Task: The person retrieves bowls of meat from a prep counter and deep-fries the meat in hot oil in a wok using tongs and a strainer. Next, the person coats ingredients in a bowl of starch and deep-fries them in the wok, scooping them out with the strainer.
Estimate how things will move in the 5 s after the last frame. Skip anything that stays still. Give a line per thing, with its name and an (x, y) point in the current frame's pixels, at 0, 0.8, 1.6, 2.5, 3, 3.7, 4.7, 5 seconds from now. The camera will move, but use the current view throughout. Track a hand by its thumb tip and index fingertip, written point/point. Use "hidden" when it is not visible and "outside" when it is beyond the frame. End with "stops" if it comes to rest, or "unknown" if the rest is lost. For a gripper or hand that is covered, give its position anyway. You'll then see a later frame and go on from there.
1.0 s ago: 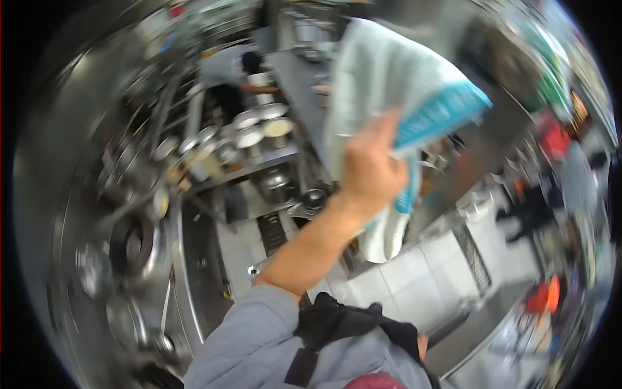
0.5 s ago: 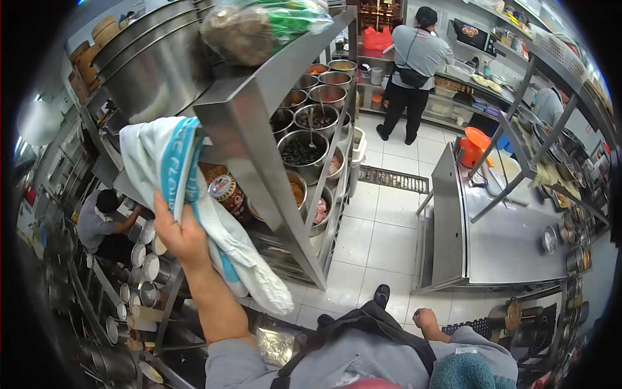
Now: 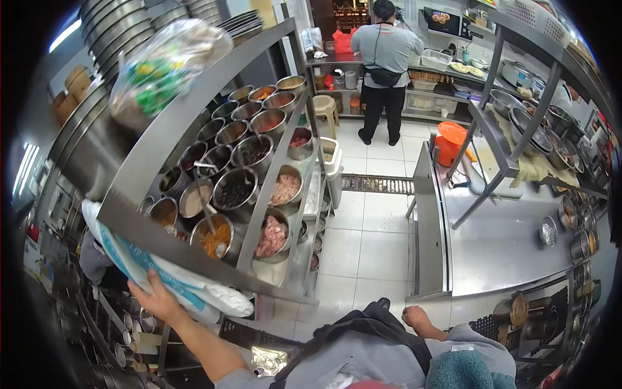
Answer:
white and blue plastic bag: (155, 272) (169, 328) hidden hidden hidden hidden hidden hidden
left hand: (149, 272)/(138, 268) (322, 290)/(322, 287) (410, 269)/(411, 268) (514, 325)/(515, 321) (539, 280)/(544, 271) (542, 282)/(554, 267) stops
right hand: (404, 315)/(404, 314) (424, 265)/(424, 263) (411, 382)/(408, 384) outside unknown

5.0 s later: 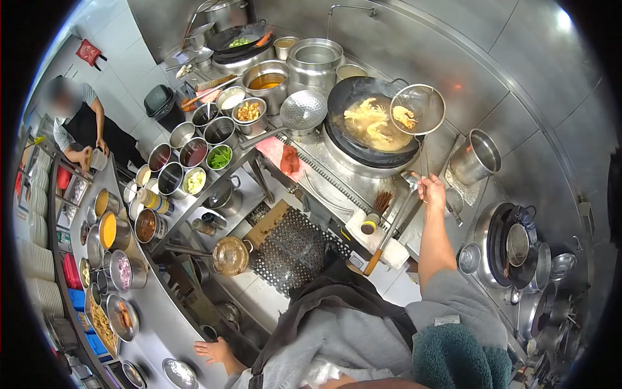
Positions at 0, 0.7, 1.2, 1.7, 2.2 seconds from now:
long-handled wire mesh strainer: (418, 110) (356, 108) (356, 121) (383, 111) (366, 105)
right hand: (422, 176)/(420, 173) (399, 185)/(397, 174) (403, 195)/(402, 183) (417, 178)/(414, 168) (413, 190)/(411, 178)

